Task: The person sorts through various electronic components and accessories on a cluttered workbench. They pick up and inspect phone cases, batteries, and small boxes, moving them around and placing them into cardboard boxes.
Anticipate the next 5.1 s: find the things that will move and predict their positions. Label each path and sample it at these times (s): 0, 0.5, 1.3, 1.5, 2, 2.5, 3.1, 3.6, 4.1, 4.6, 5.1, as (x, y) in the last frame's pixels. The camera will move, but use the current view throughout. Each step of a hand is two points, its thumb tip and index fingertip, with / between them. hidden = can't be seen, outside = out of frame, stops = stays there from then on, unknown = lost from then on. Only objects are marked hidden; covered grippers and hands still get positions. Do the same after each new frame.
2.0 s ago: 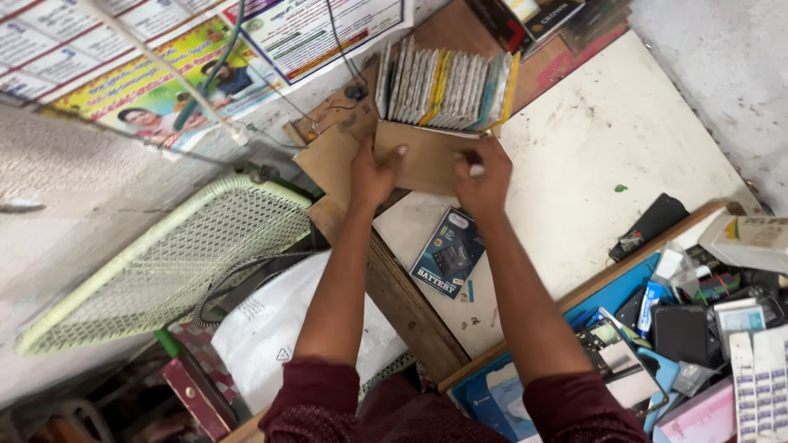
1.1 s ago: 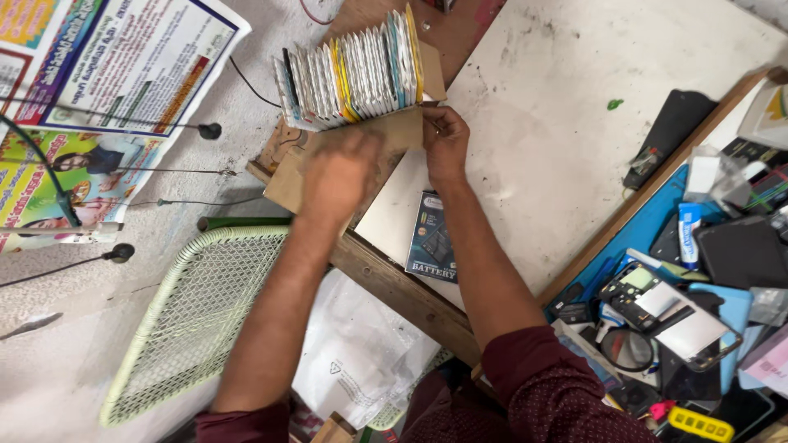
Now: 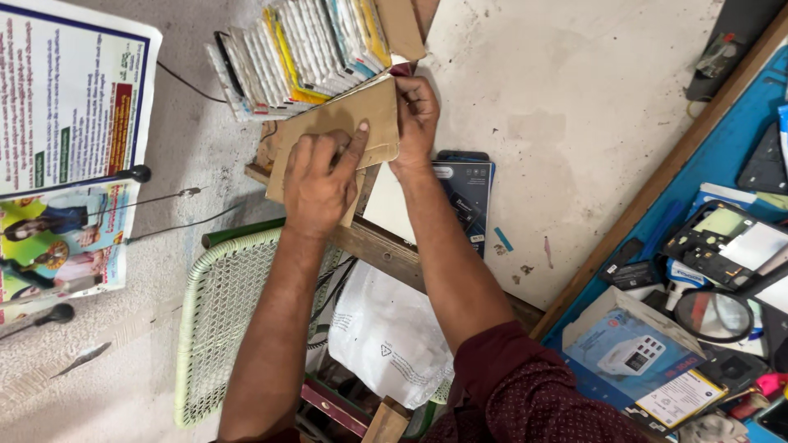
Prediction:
red box of wrapped batteries: (305, 52) (305, 52) (305, 52) (305, 52) (305, 52) (305, 52) (305, 52) (305, 52) (305, 52) (317, 43) (262, 17)
pink RAJ cardboard flap: (345, 129) (343, 134) (346, 129) (343, 133) (336, 99) (351, 84) (330, 102) (278, 170) (330, 234) (355, 211) (355, 211)
left hand: (347, 163)/(367, 124) (361, 169)/(371, 133) (361, 163)/(363, 128) (358, 165)/(360, 128) (304, 108)/(305, 101) (327, 103)/(330, 93) (322, 114)/(319, 105) (267, 184)/(259, 179) (329, 221)/(293, 199) (357, 132)/(287, 72) (368, 60)/(296, 78)
right hand: (391, 88)/(389, 88) (380, 101)/(368, 88) (365, 130)/(353, 124) (366, 133)/(355, 126) (349, 128)/(348, 123) (344, 109)/(339, 103) (287, 159)/(293, 142) (366, 159)/(366, 155) (540, 129)/(542, 111) (545, 124)/(543, 115) (539, 124)/(536, 117)

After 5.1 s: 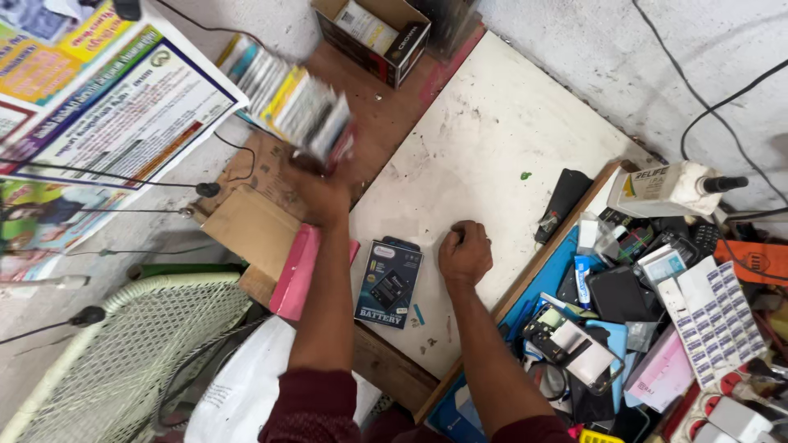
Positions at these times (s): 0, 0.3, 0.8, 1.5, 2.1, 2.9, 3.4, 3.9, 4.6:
red box of wrapped batteries: (289, 103) (299, 85) (338, 44) stops
pink RAJ cardboard flap: (299, 271) (299, 271) (299, 271) (299, 271) (299, 271) (299, 271) (299, 271) (299, 271) (295, 290)
dark battery retail pack: (388, 284) (388, 284) (388, 284) (388, 284) (388, 284) (388, 284) (388, 284) (388, 284) (455, 267)
left hand: (349, 156)/(284, 148) (350, 148)/(293, 115) (384, 112)/(313, 82) (357, 158)/(341, 131) (358, 156)/(341, 129) (358, 156)/(341, 129) (358, 159)/(339, 130) (328, 194)/(296, 167) (290, 298)/(292, 286)
right hand: (456, 234)/(454, 228) (455, 235)/(454, 230) (456, 233)/(455, 229) (444, 144)/(452, 132) (418, 59)/(399, 37) (441, 59)/(432, 32) (423, 99)/(428, 51) (395, 272)/(433, 229) (467, 277)/(466, 268)

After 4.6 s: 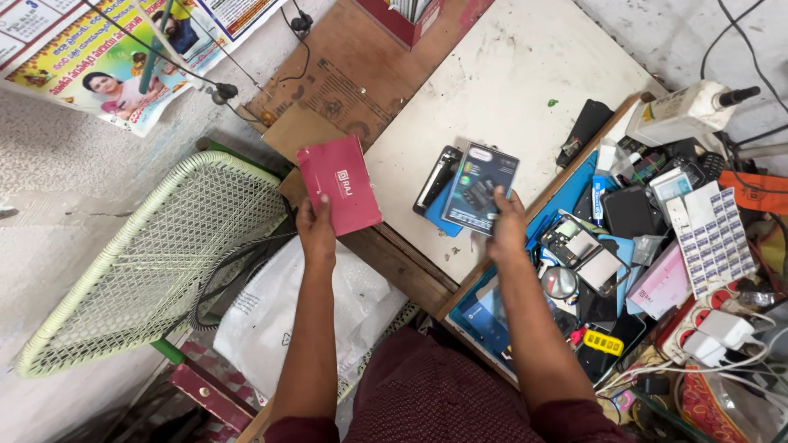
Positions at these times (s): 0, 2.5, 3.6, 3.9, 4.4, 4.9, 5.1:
pink RAJ cardboard flap: (341, 186) (439, 209) (450, 211) (436, 211) (409, 224) (465, 244) (465, 244)
blue phone back cover with black frame: (441, 203) (441, 203) (462, 165) (467, 203) (619, 297) (566, 360) (563, 361)
left hand: (331, 200)/(332, 192) (439, 200)/(423, 163) (459, 193)/(444, 166) (433, 191)/(422, 169) (413, 206)/(407, 184) (455, 214)/(445, 172) (368, 170)/(323, 135)
right hand: (494, 189)/(491, 187) outside (473, 200)/(480, 192) (481, 192)/(469, 183) (647, 285)/(629, 287) (604, 353)/(623, 355) (602, 343)/(622, 340)

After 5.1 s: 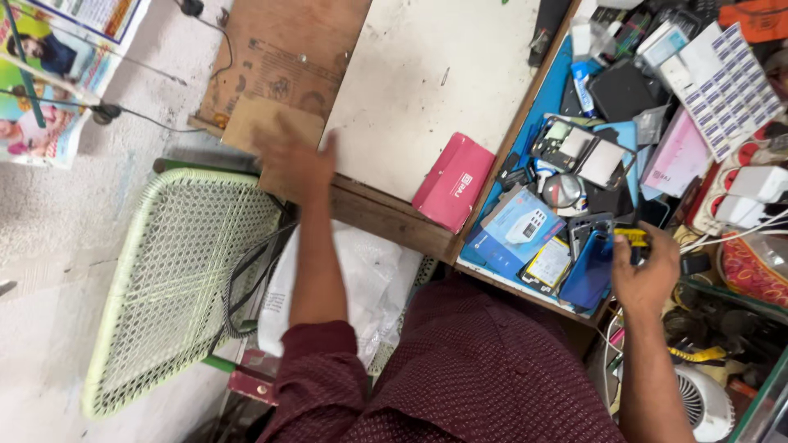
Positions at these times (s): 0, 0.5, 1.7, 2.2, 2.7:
pink RAJ cardboard flap: (454, 182) (454, 182) (383, 266) (486, 309) hidden
brown cardboard flap: (268, 128) (343, 135) (387, 309) (459, 329) hidden
left hand: (336, 138)/(278, 118) (359, 175)/(323, 156) (386, 316)/(384, 294) (422, 338)/(422, 305) (358, 350)/(355, 337)
right hand: (622, 240)/(642, 230) (585, 217)/(601, 200) (548, 318)/(557, 299) (482, 335)/(481, 323) (505, 273)/(495, 267)

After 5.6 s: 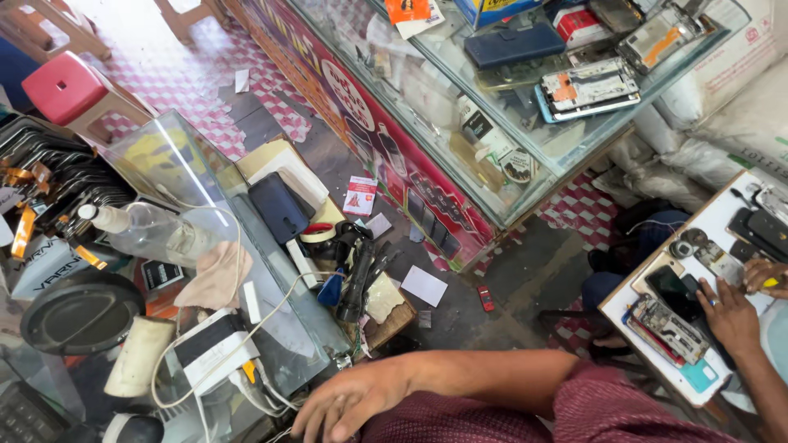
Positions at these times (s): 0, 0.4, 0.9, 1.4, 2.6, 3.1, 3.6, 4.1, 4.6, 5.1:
cracked white phone with orange-taped open back: (591, 86) (591, 86) (591, 86) (591, 86) (711, 34) (681, 19) outside outside (699, 23) (721, 62)
left hand: (282, 413)/(250, 409) outside/(383, 380) (419, 375)/(386, 300) (478, 175)/(452, 132) (564, 103)/(567, 57) (617, 34)/outside (666, 22)/outside (635, 21)/outside (628, 17)/outside (628, 61)/(641, 49)
right hand: (371, 412)/(338, 403) (371, 332)/(309, 333) (425, 329)/(353, 329) (586, 127)/(598, 106) (700, 61)/(728, 44) (670, 50)/(715, 4) (737, 30)/outside (716, 22)/outside (687, 53)/(737, 18) (705, 84)/(749, 65)

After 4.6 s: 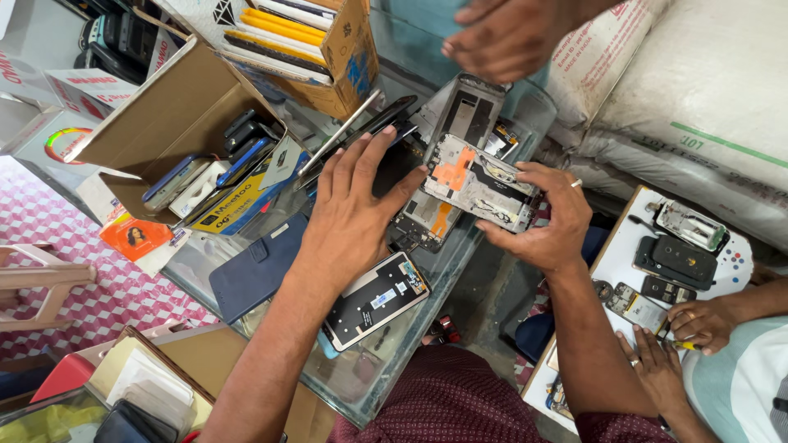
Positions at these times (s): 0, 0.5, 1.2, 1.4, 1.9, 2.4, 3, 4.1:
cracked white phone with orange-taped open back: (480, 183) (531, 203) (477, 229) (440, 213) (433, 210) (481, 105) (491, 76) (369, 173)
stack of phone screens: (357, 138) (357, 138) (357, 138) (372, 140) (362, 127) (376, 124) (383, 125) (354, 196)
left hand: (381, 222)/(420, 172) (405, 268)/(419, 242) (381, 219)/(360, 136) (367, 206)/(348, 138) (331, 172)/(325, 131) (347, 178)/(351, 150) (338, 168)/(345, 149) (318, 204)/(375, 211)
right hand: (480, 220)/(520, 176) (520, 235)/(562, 205) (493, 255)/(506, 203) (470, 239)/(443, 184) (464, 233)/(423, 178) (503, 128)/(459, 82) (532, 74)/(456, 57) (350, 215)/(361, 145)

